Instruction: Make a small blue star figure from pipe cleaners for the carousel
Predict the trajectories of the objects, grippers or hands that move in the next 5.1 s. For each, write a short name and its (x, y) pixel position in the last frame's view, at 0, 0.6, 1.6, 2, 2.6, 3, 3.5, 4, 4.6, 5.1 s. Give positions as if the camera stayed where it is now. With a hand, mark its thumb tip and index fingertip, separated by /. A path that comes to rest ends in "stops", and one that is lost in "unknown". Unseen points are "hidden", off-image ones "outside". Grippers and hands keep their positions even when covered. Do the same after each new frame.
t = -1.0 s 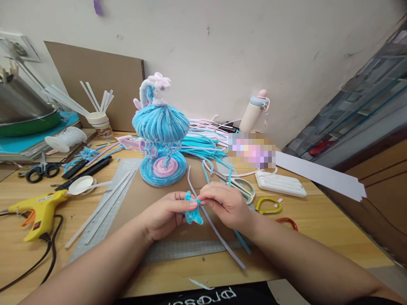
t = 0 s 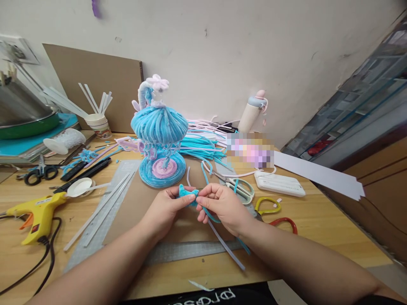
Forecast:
left hand: (196, 196)/(196, 193) (197, 198)/(199, 199) (201, 205)/(199, 208) (198, 202)/(199, 204) (197, 205)/(197, 206) (202, 205)/(198, 209) (201, 201)/(200, 207) (198, 195)/(199, 199) (194, 191)/(191, 190) (189, 188)/(188, 186)
right hand: (196, 198)/(200, 197) (203, 199)/(200, 196) (200, 202)/(200, 204) (201, 202)/(197, 203) (199, 208)/(203, 206) (201, 205)/(201, 206) (198, 200)/(202, 206) (198, 195)/(199, 195) (200, 197)/(197, 196) (198, 198)/(198, 200)

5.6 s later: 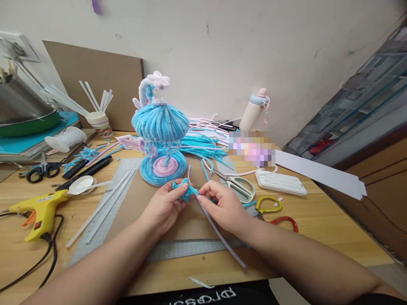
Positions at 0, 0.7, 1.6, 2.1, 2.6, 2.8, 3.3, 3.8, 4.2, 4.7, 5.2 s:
small blue pipe cleaner star: (186, 191) (188, 192) (192, 207) (186, 199) (192, 203) (191, 198) (191, 199) (193, 195) (195, 198) (192, 198) (190, 193)
left hand: (190, 184)/(188, 184) (188, 184)/(188, 186) (203, 208)/(202, 194) (198, 195)/(189, 192) (198, 194)/(198, 196) (196, 190)/(195, 194) (195, 190)/(195, 193) (192, 187)/(193, 181) (198, 191)/(195, 192) (193, 186)/(192, 190) (192, 188)/(191, 187)
right hand: (197, 197)/(199, 198) (194, 198)/(197, 199) (200, 215)/(206, 216) (201, 202)/(198, 203) (204, 200)/(196, 200) (201, 198)/(197, 199) (205, 197)/(195, 201) (196, 196)/(203, 200) (195, 198)/(203, 200) (203, 192)/(199, 196) (199, 193)/(196, 197)

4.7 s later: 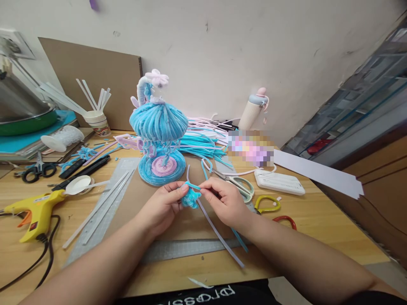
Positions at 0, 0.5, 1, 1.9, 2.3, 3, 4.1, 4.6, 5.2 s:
left hand: (191, 186)/(191, 190) (191, 188)/(189, 186) (190, 183)/(190, 183) (187, 187)/(188, 187) (188, 188)/(189, 188) (199, 198)/(196, 202) (192, 188)/(192, 186) (201, 202)/(195, 197) (193, 190)/(191, 189)
right hand: (202, 192)/(197, 196) (198, 193)/(195, 196) (199, 196)/(196, 199) (203, 194)/(203, 199) (202, 198)/(202, 201) (197, 205)/(200, 209) (198, 196)/(201, 202) (196, 196)/(201, 202) (199, 197)/(191, 195)

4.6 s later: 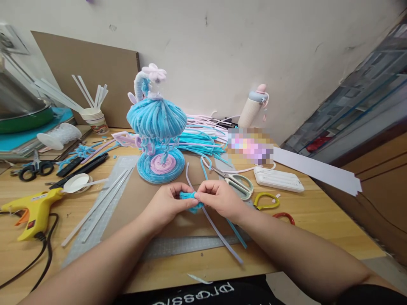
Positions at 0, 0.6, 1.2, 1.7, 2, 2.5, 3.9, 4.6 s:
small blue pipe cleaner star: (191, 201) (188, 192) (189, 190) (194, 212) (190, 204) (190, 201) (191, 194) (192, 191)
left hand: (200, 200)/(195, 195) (192, 187)/(191, 186) (189, 184)/(188, 184) (202, 213)/(202, 216) (198, 205)/(198, 206) (194, 192)/(193, 192) (186, 189)/(193, 186) (189, 185)/(193, 189)
right hand: (195, 194)/(200, 200) (198, 194)/(191, 193) (196, 188)/(198, 190) (202, 216)/(205, 214) (198, 211)/(197, 209) (200, 198)/(202, 204) (202, 188)/(190, 184) (201, 188)/(189, 182)

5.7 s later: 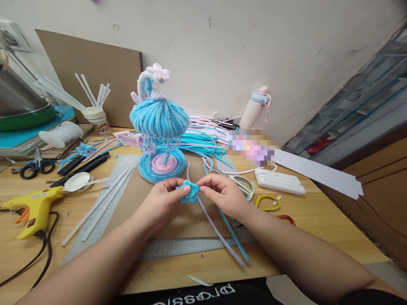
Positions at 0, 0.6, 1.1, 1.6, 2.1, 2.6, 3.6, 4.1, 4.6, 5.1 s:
small blue pipe cleaner star: (189, 191) (187, 192) (188, 195) (188, 190) (187, 190) (190, 200) (189, 202) (190, 210) (186, 202) (193, 204)
left hand: (193, 186)/(191, 188) (192, 184)/(187, 188) (193, 185)/(188, 188) (194, 186)/(189, 187) (192, 184)/(188, 186) (194, 188)/(194, 192) (197, 193)/(194, 196) (201, 210)/(196, 210) (197, 191)/(192, 197) (200, 197)/(199, 195)
right hand: (200, 188)/(196, 188) (198, 191)/(195, 189) (198, 192)/(194, 193) (200, 185)/(198, 186) (195, 188)/(199, 192) (197, 206)/(200, 204) (198, 210)/(199, 213) (199, 223)/(201, 218) (201, 202)/(202, 208) (204, 197)/(203, 203)

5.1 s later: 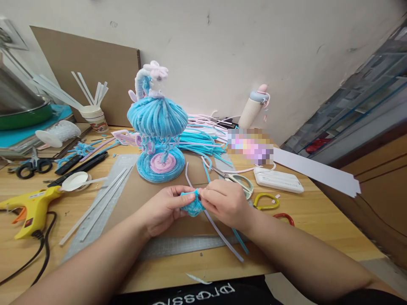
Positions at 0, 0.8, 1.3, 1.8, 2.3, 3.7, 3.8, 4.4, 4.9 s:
small blue pipe cleaner star: (192, 203) (187, 195) (191, 193) (190, 189) (185, 190) (188, 197) stops
left hand: (198, 196)/(198, 194) (187, 181)/(188, 180) (195, 190)/(193, 186) (195, 192)/(193, 185) (196, 191)/(193, 190) (200, 202)/(195, 202) (200, 202)/(195, 201) (199, 197)/(195, 196) (196, 195)/(194, 191)
right hand: (202, 196)/(202, 202) (198, 196)/(192, 194) (199, 189)/(196, 191) (200, 186)/(199, 190) (197, 189)/(197, 194) (195, 196)/(204, 200) (196, 196)/(204, 198) (198, 195)/(198, 192) (196, 201)/(195, 197)

